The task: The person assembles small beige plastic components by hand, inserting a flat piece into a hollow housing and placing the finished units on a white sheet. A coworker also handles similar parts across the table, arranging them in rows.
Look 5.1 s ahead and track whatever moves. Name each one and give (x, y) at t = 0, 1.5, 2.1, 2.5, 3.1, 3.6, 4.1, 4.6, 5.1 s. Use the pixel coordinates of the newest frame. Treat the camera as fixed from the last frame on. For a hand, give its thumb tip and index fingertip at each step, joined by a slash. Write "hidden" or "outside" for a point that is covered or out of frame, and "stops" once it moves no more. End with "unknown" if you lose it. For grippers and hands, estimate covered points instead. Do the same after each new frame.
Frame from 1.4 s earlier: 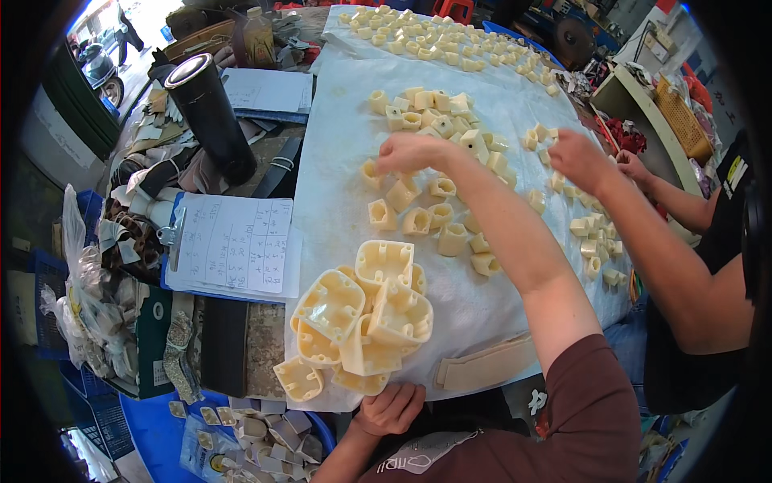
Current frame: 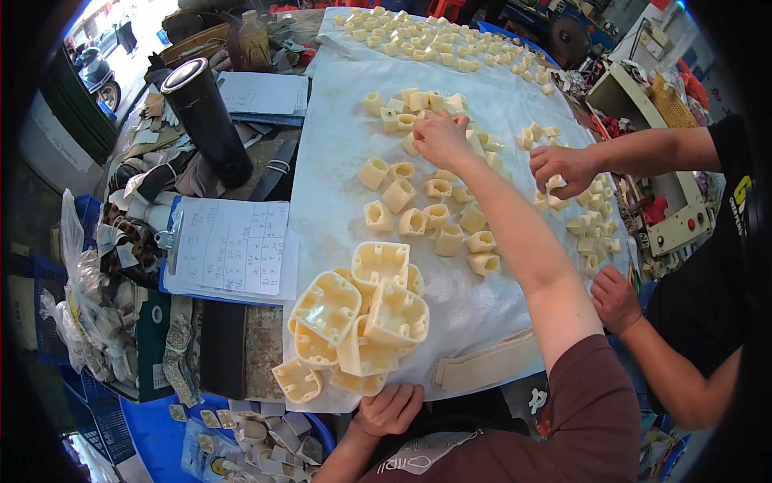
hollow beige plastic housing: (414, 142) (427, 158) stops
hollow beige plastic housing: hidden hidden (416, 118) (400, 140) (399, 146) stops
right hand: (420, 144)/(418, 140) (420, 132)/(420, 125) (412, 120)/(410, 119) (398, 135)/(398, 134) (412, 144)/(407, 145) (396, 137)/(393, 132) (384, 121)/(388, 116) (392, 117)/(399, 109) (393, 99)/(396, 91)

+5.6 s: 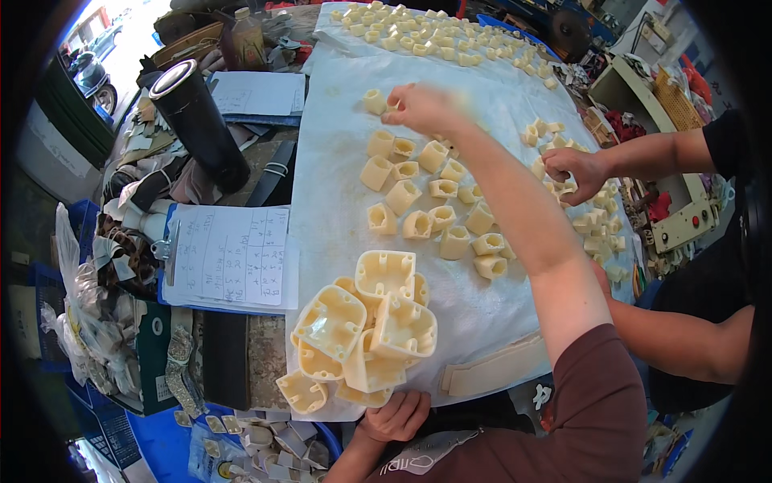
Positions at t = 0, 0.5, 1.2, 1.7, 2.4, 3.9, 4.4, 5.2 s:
hollow beige plastic housing: hidden (470, 139) (479, 155) (479, 155) (479, 155) hidden hidden hidden
hollow beige plastic housing: hidden hidden (477, 119) (493, 145) (520, 197) (517, 199) (517, 199) hidden
right hand: (387, 122)/(393, 111) (476, 137)/(482, 131) (483, 129)/(486, 123) (506, 153)/(510, 147) (524, 203)/(525, 198) (522, 173)/(528, 164) (470, 153)/(475, 146) (470, 138)/(476, 138)

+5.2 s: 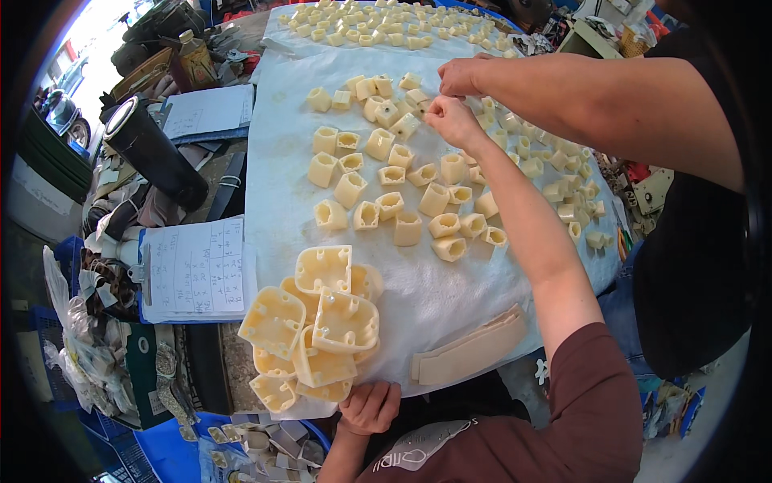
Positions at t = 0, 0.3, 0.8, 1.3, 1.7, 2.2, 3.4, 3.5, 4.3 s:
hollow beige plastic housing: hidden hidden (431, 121) (430, 147) (434, 148) hidden hidden hidden hidden
left hand: (387, 391)/(397, 388) (386, 390)/(396, 388) (388, 391)/(398, 389) (388, 390)/(398, 390) (390, 391)/(399, 390) (389, 390)/(398, 388) (381, 381)/(388, 366) (383, 384)/(387, 368) (402, 433)/(422, 336)
right hand: (421, 121)/(428, 120) (412, 121)/(422, 123) (433, 126)/(436, 123) (433, 146)/(434, 146) (415, 121)/(420, 116) (445, 137)/(414, 156) (472, 327)/(456, 299) (537, 308)/(478, 310) outside/(443, 435)

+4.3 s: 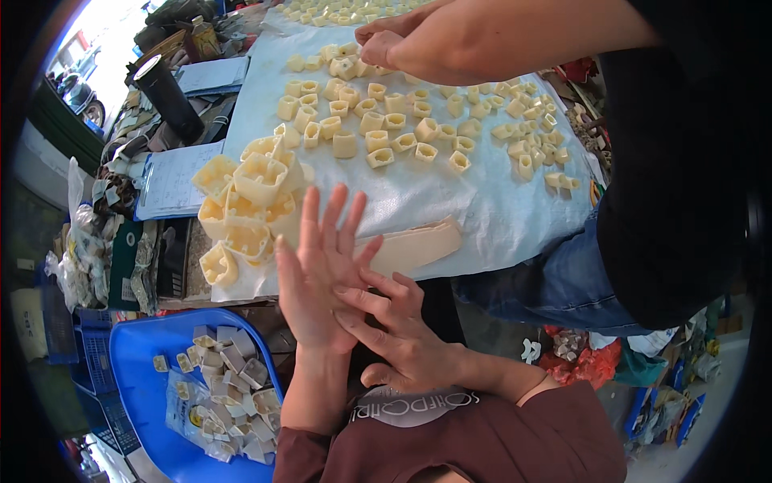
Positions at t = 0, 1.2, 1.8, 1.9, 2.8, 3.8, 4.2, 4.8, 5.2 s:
left hand: (266, 243)/(314, 187) (272, 331)/(282, 236) (204, 313)/(244, 229) (218, 314)/(261, 229) (435, 366)/(445, 323) (318, 338)/(382, 283) (183, 385)/(174, 298) (325, 314)/(331, 307) (336, 313)/(338, 303)
right hand: (360, 387)/(337, 308) (348, 368)/(323, 287) (351, 403)/(317, 333) (335, 398)/(307, 325) (490, 224)/(394, 203) (368, 277)/(363, 217) (393, 318)/(378, 300) (382, 268)/(380, 256) (388, 254)/(380, 252)

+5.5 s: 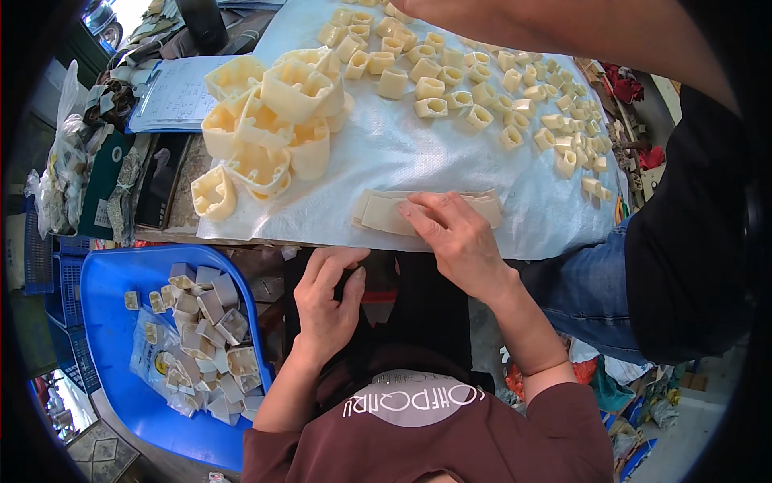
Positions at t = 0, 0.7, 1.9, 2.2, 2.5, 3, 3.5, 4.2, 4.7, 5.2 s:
left hand: (355, 272)/(360, 252) (455, 323)/(430, 258) (254, 260)/(310, 185) (377, 349)/(312, 213) (476, 373)/(451, 261) (381, 320)/(396, 286) (342, 301)/(350, 269) (361, 289)/(377, 269) (367, 289)/(381, 271) (364, 293)/(376, 274)
right hand: (431, 229)/(408, 206) (399, 296)/(382, 241) (364, 382)/(326, 311) (410, 370)/(348, 249) (512, 262)/(417, 175) (528, 220)/(438, 185) (465, 309)/(437, 294) (508, 232)/(524, 226) (503, 241)/(522, 225) (493, 280)/(524, 242)

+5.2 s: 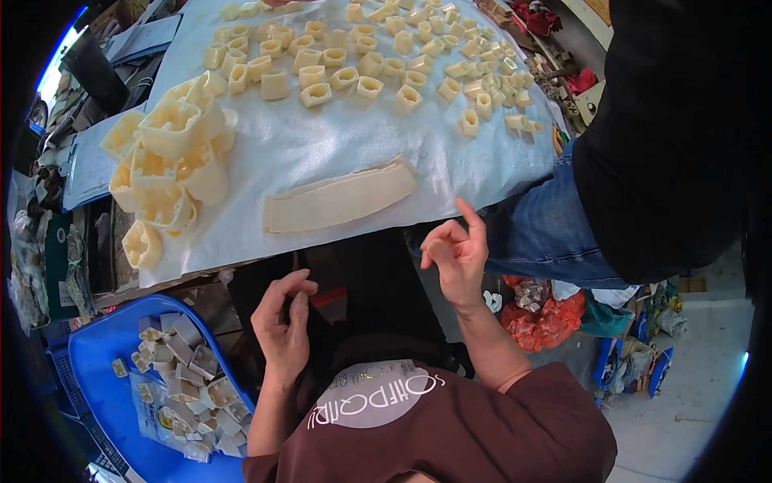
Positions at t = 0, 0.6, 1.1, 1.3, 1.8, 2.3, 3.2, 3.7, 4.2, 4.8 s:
flat beige strip: (340, 200) (340, 200) (340, 200) (340, 200) (340, 200) (340, 200) (340, 200) (304, 203) (319, 196) (435, 126)
left hand: (299, 294)/(304, 273) (388, 313)/(388, 286) (345, 277)/(350, 277) (322, 269)/(343, 273) (260, 282)/(268, 291) (263, 285)/(273, 267) (286, 269)/(288, 249) (309, 271)/(313, 249) (323, 258)/(327, 233) (313, 246)/(318, 213)
right hand: (426, 246)/(451, 198) (392, 289)/(375, 222) (352, 286)/(360, 235) (356, 281)/(352, 238) (354, 232)/(362, 221) (343, 208)/(334, 200) (330, 222)/(303, 204) (326, 204)/(307, 190) (332, 203)/(314, 175) (460, 112)/(468, 94)

